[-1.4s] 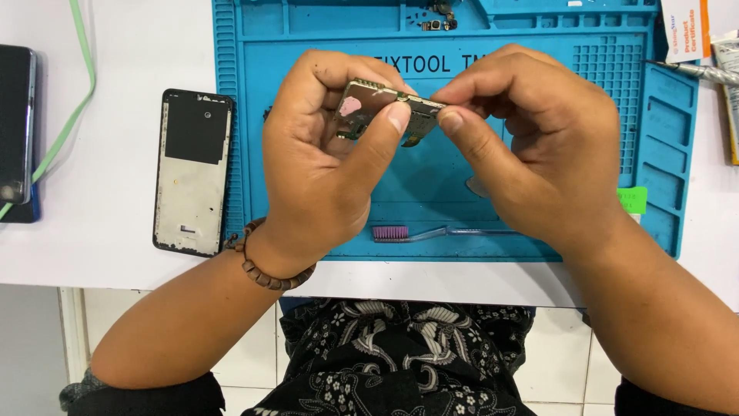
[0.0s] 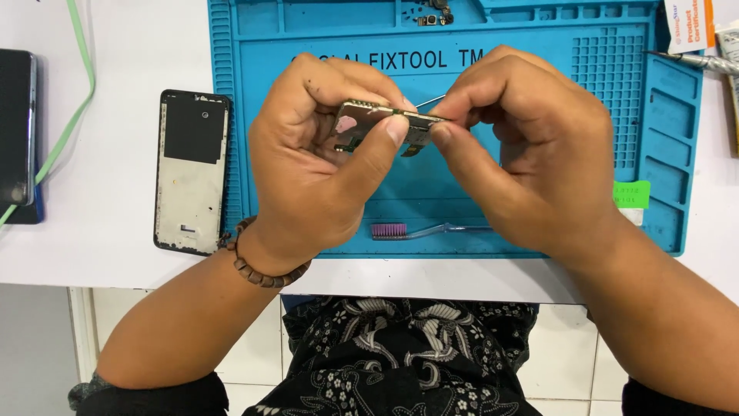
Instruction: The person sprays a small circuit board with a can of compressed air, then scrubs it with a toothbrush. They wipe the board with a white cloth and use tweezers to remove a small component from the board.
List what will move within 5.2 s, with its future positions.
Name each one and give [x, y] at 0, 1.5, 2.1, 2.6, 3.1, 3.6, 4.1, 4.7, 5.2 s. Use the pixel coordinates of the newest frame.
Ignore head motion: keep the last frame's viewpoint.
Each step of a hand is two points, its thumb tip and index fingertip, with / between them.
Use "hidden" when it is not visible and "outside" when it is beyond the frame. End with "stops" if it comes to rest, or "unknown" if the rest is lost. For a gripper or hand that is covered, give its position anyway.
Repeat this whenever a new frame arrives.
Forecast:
green phone circuit board: [387, 127] [419, 105] [424, 112] [423, 114] [425, 119] [430, 126] [431, 130] [383, 86] [362, 90]
curved metal tweezers: [439, 99] [439, 99] [439, 99] [439, 99] [439, 99] [439, 99] [439, 99] [439, 99] [480, 69]
left hand: [399, 117]/[372, 118] [425, 142]/[400, 45] [428, 136]/[420, 74] [427, 141]/[414, 75] [429, 147]/[417, 82] [426, 153]/[409, 90] [425, 159]/[407, 94] [390, 124]/[374, 59] [366, 118]/[343, 82]
right hand: [436, 120]/[445, 125] [460, 102]/[483, 47] [460, 111]/[481, 56] [463, 118]/[476, 77] [462, 118]/[482, 81] [471, 133]/[496, 85] [467, 139]/[494, 94] [467, 81]/[455, 21] [512, 57]/[502, 56]

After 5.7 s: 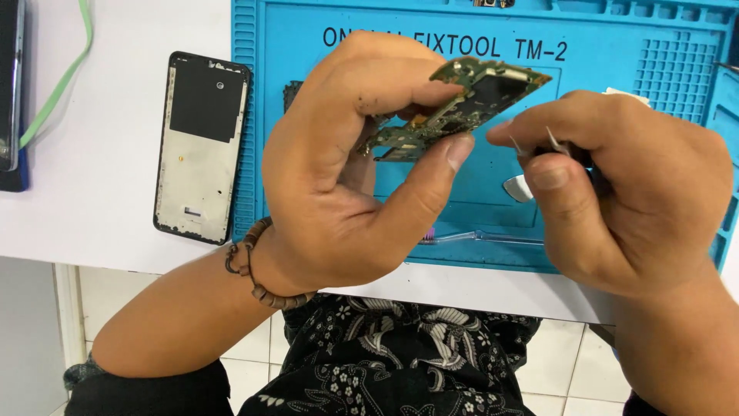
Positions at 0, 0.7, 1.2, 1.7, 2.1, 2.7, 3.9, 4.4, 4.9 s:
green phone circuit board: [456, 111] [471, 133] [470, 129] [471, 127] [474, 133] [472, 129] [477, 117] [480, 121] [473, 114]
left hand: [456, 139]/[443, 102] [464, 151]/[471, 117] [464, 145]/[463, 116] [468, 144]/[463, 117] [468, 146]/[479, 119] [470, 144]/[473, 117] [471, 142]/[475, 107] [476, 147]/[485, 111] [465, 136]/[467, 106]
right hand: [545, 160]/[510, 131] [522, 163]/[510, 140] [516, 142]/[550, 133] [510, 144]/[568, 151] [517, 139]/[569, 145] [511, 141]/[565, 144] [507, 134]/[554, 141] stops

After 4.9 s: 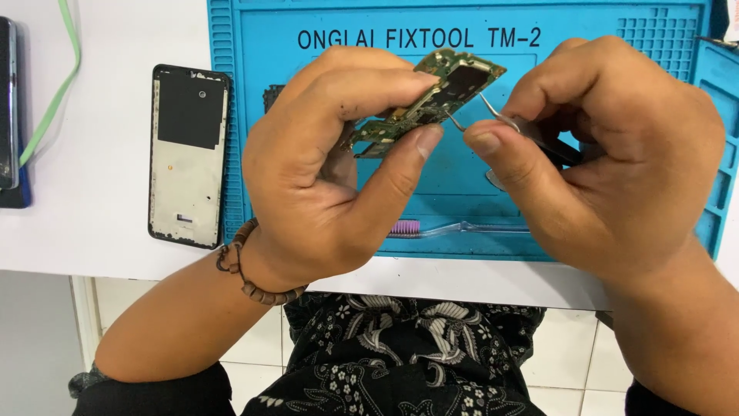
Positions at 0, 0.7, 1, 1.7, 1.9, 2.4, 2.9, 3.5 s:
green phone circuit board: [430, 103] [415, 88] [417, 96] [423, 98] [423, 100] [410, 93] [411, 93] [405, 94]
curved metal tweezers: [533, 138] [535, 125] [525, 133] [532, 129] [552, 112] [530, 136] [524, 146] [515, 144]
left hand: [424, 125]/[423, 95] [419, 114]/[401, 76] [417, 110]/[397, 83] [422, 114]/[402, 91] [423, 117]/[394, 100] [408, 105]/[391, 90] [410, 106]/[385, 93] [407, 106]/[383, 96]
right hand: [476, 117]/[521, 124] [504, 107]/[507, 121] [489, 120]/[489, 130] [493, 104]/[505, 125] [520, 87]/[527, 103] [493, 121]/[502, 131] [479, 123]/[492, 143] [467, 124]/[486, 139]

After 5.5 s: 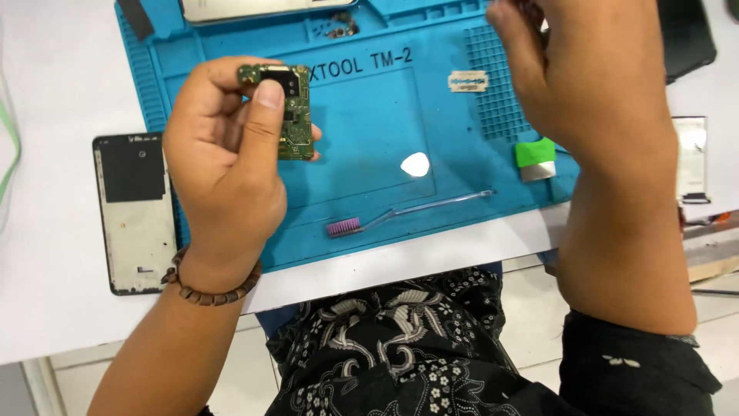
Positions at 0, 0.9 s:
green phone circuit board: [281, 111] [347, 130]
left hand: [271, 88]/[277, 78] [352, 139]/[342, 81]
right hand: [510, 12]/[528, 17] [589, 86]/[605, 52]

